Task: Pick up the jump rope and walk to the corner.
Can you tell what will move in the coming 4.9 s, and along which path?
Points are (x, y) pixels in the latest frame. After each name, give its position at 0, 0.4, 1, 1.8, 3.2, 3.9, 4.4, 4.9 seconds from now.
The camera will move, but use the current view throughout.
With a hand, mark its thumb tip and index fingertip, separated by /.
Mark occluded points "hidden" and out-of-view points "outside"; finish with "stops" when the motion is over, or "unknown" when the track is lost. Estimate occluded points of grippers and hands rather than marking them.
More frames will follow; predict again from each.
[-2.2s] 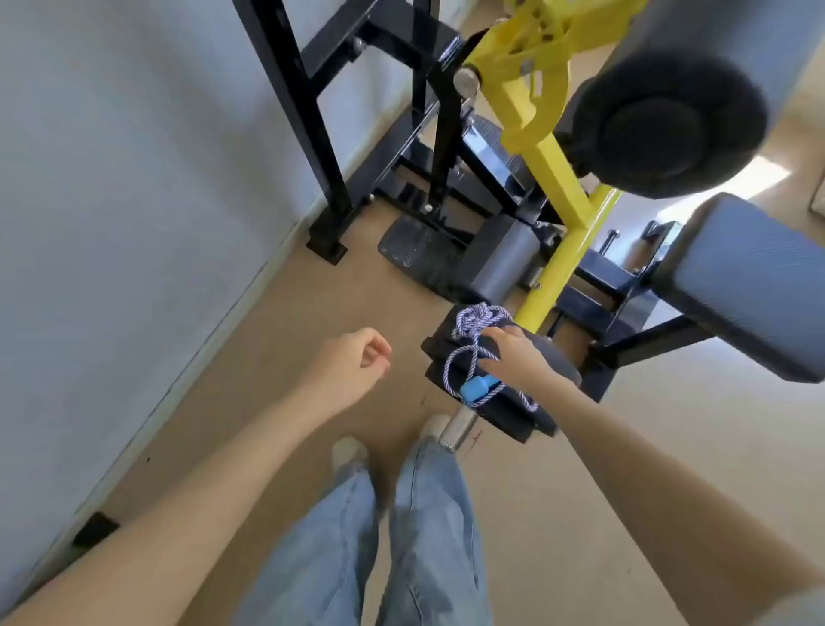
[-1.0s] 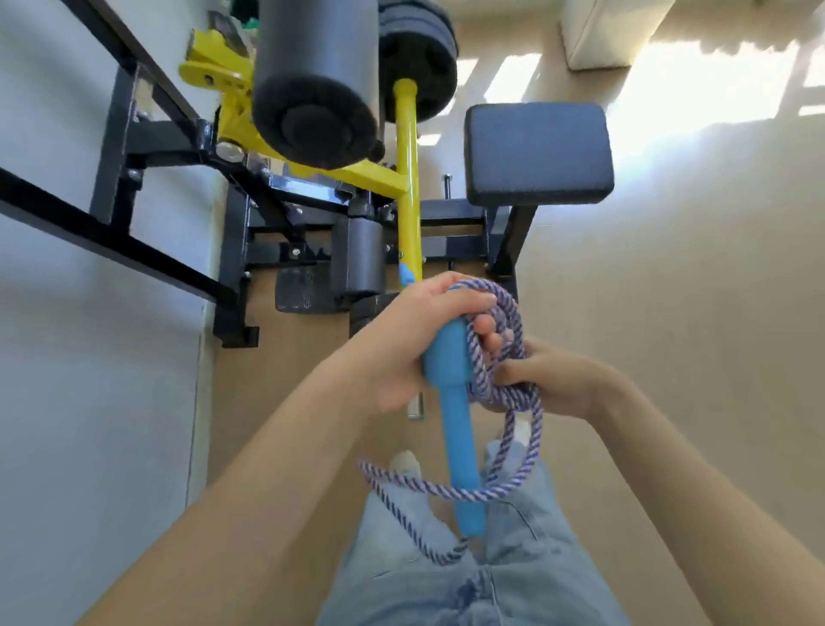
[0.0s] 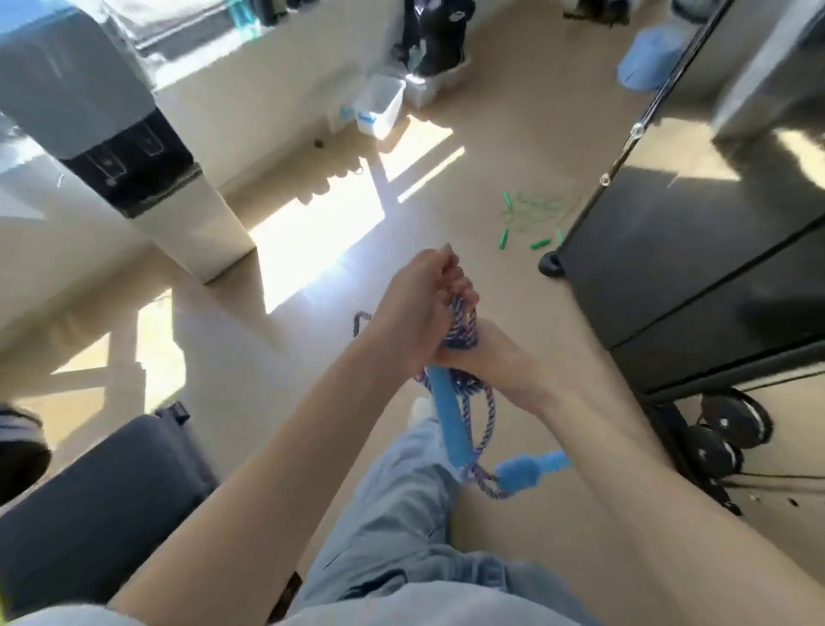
purple-and-white braided jump rope with blue handles: (458, 361) (591, 199) (528, 68) (513, 185) (571, 35) outside outside outside
green jump rope with green handles: (531, 213) (531, 213) (531, 213) (531, 213) outside outside outside outside
red jump rope with green handles: hidden (592, 201) (592, 201) (592, 201) outside outside outside outside
left hand: (456, 253)/(455, 265) (458, 150)/(461, 157) (536, 7)/(531, 6) (527, 151)/(522, 147) outside outside outside outside
right hand: (417, 360)/(415, 343) (569, 156)/(583, 152) outside (534, 199)/(547, 197) outside outside outside outside

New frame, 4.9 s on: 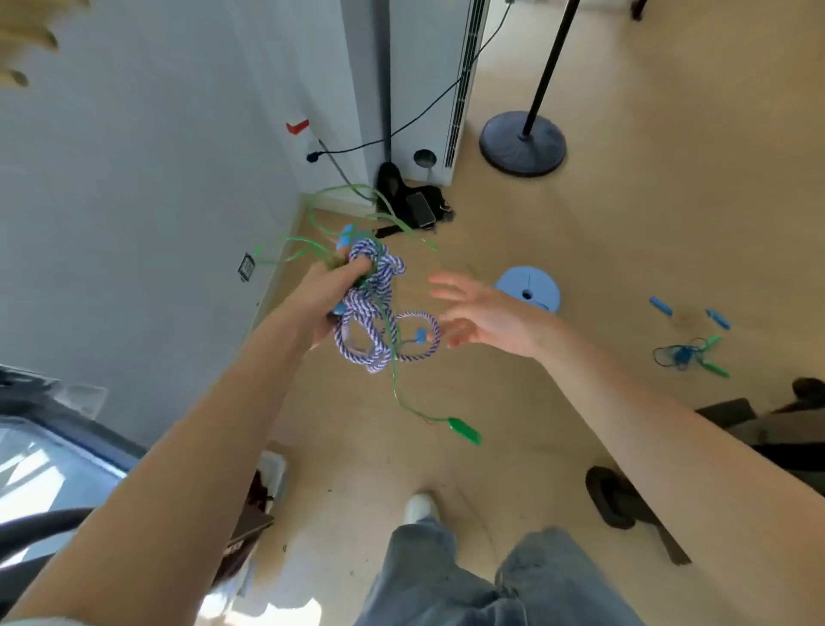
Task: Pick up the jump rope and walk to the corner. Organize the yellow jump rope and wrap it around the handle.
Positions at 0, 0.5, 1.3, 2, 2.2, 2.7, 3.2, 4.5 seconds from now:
purple-and-white braided jump rope with blue handles: (370, 297) (363, 284) (317, 209) (382, 325) stops
green jump rope with green handles: (355, 245) (325, 216) (273, 190) (365, 310) (350, 319) stops
red jump rope with green handles: (376, 284) (402, 297) (309, 169) (379, 301) (438, 391) (438, 391) (448, 418) (431, 317)
left hand: (374, 263)/(380, 261) (403, 235)/(387, 221) (357, 134)/(341, 128) (386, 249)/(379, 243) (405, 254)/(400, 251) (433, 364)/(426, 361) (470, 457)/(460, 456) (565, 258)/(569, 258)
right hand: (437, 318)/(423, 281) (449, 264)/(452, 273) (407, 104)/(393, 98) (437, 247)/(428, 246) (452, 244)/(445, 245) (471, 313)/(468, 320) (455, 422)/(444, 421) (649, 273)/(647, 273)

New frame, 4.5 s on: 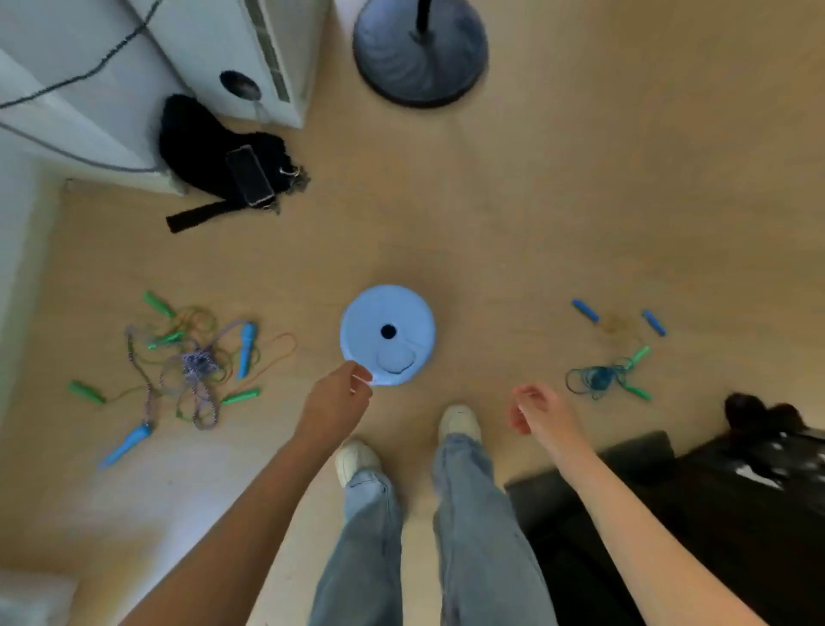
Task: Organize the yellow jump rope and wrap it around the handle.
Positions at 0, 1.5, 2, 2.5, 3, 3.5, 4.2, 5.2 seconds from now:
teal jump rope with green handles: (599, 378) (595, 404) (606, 325) (331, 345) (209, 325) stops
translucent yellow jump rope with blue handles: (615, 325) (612, 333) (669, 299) (240, 426) outside (28, 386) (102, 364) (47, 357)
left hand: (358, 387)/(370, 382) (624, 324)/(636, 319) (749, 286)/(778, 275) (150, 475)/(116, 502) outside outside (49, 362)/(55, 365) outside
right hand: (516, 397)/(509, 402) (637, 386)/(642, 368) (763, 333)/(743, 275) (299, 410)/(235, 385) (22, 346)/outside (23, 312)/(2, 331) (75, 358)/(71, 354) (57, 335)/(52, 333)

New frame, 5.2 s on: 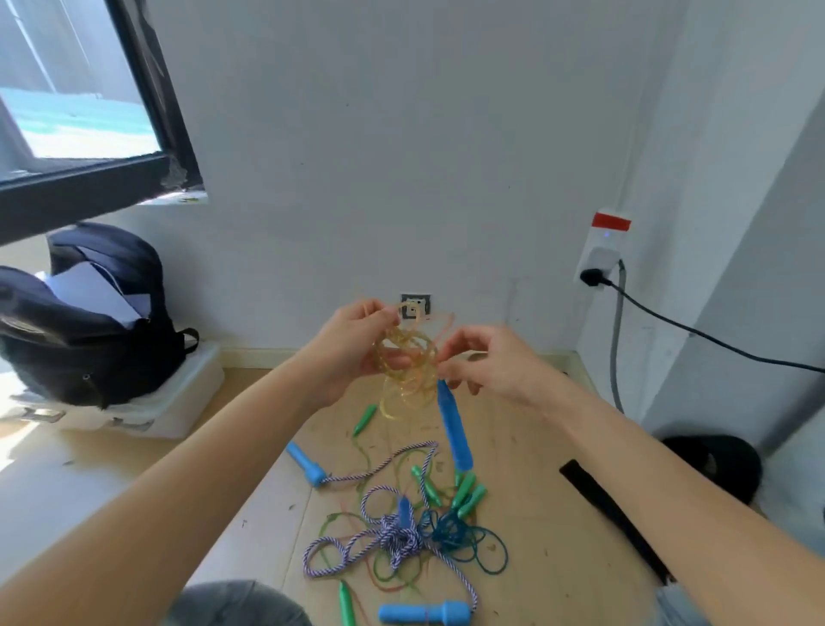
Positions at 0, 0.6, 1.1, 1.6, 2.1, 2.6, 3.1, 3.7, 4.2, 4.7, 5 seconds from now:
translucent yellow jump rope with blue handles: (409, 365) (407, 390) (379, 360) (397, 372) (381, 351) (412, 361) (440, 361) (422, 380) (445, 367) (442, 377) (429, 388)
left hand: (402, 309)/(401, 322) (409, 356)/(415, 361) (361, 332)/(373, 349) (411, 366)/(418, 359) (378, 333)/(382, 337) (406, 344)/(416, 349) (439, 359)/(433, 346) (421, 352)/(413, 331) (414, 359)/(403, 358) (440, 374)/(441, 352) (412, 357)/(402, 372)
right hand: (438, 371)/(442, 365) (406, 380)/(418, 383) (412, 360)/(400, 340) (420, 379)/(409, 367) (430, 320)/(441, 306) (424, 353)/(435, 340) (441, 334)/(450, 331) (427, 360)/(408, 356) (472, 337)/(465, 345) (449, 358)/(434, 336) (422, 364)/(429, 366)

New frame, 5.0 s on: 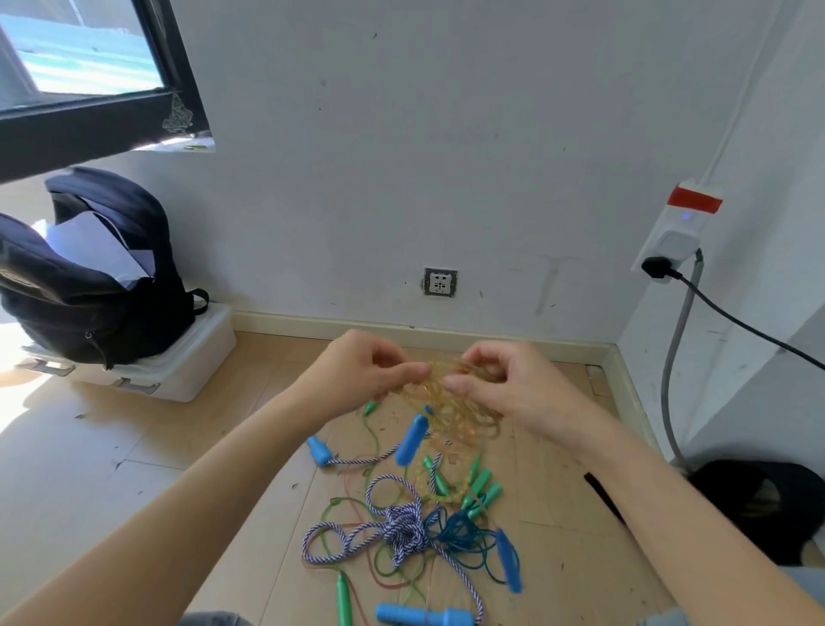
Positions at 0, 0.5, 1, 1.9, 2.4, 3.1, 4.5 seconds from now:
translucent yellow jump rope with blue handles: (451, 407) (447, 404) (452, 398) (442, 409) (420, 418) (454, 417) (418, 415)
left hand: (432, 364)/(419, 380) (409, 370)/(414, 378) (435, 386)/(443, 385) (427, 418)/(430, 424) (426, 413)/(422, 419) (424, 396)/(422, 415) (403, 387)/(395, 387)
right hand: (444, 376)/(453, 380) (459, 370)/(463, 379) (512, 340)/(485, 323) (532, 301)/(525, 337) (425, 407)/(418, 390) (458, 366)/(476, 386) (420, 405)/(437, 403)

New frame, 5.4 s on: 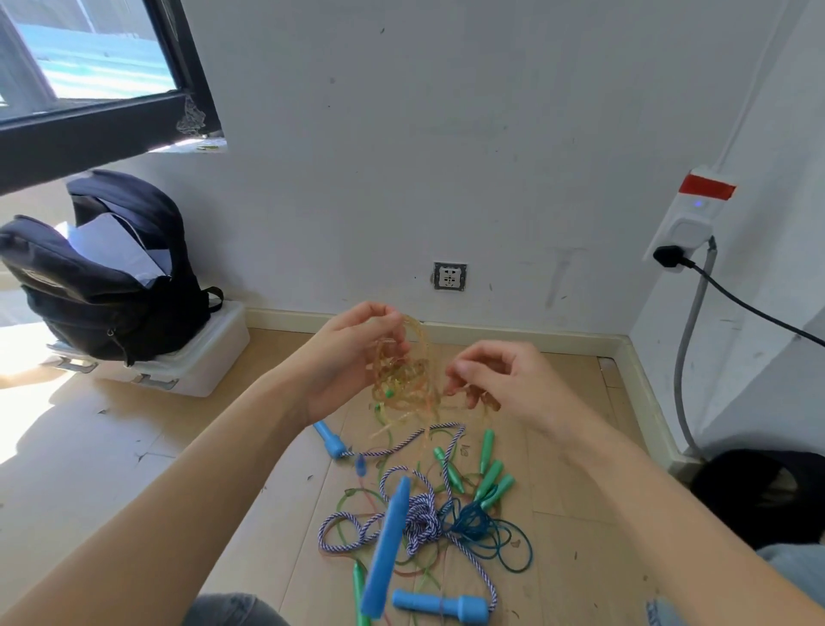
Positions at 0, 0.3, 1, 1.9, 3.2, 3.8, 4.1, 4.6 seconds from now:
translucent yellow jump rope with blue handles: (407, 377) (429, 354) (447, 326) (431, 417) (391, 414) (421, 398) (432, 407) (447, 369)
left hand: (405, 313)/(405, 320) (429, 327)/(419, 317) (383, 311)/(388, 321) (443, 397)/(448, 414) (393, 345)/(403, 366) (419, 299)/(436, 318) (413, 295)/(428, 307) (444, 353)/(443, 352)
right hand: (451, 370)/(442, 374) (450, 361)/(450, 370) (505, 339)/(492, 346) (430, 404)/(437, 386) (444, 398)/(439, 399) (436, 395)/(444, 380) (415, 423)/(414, 389) (463, 356)/(446, 361)

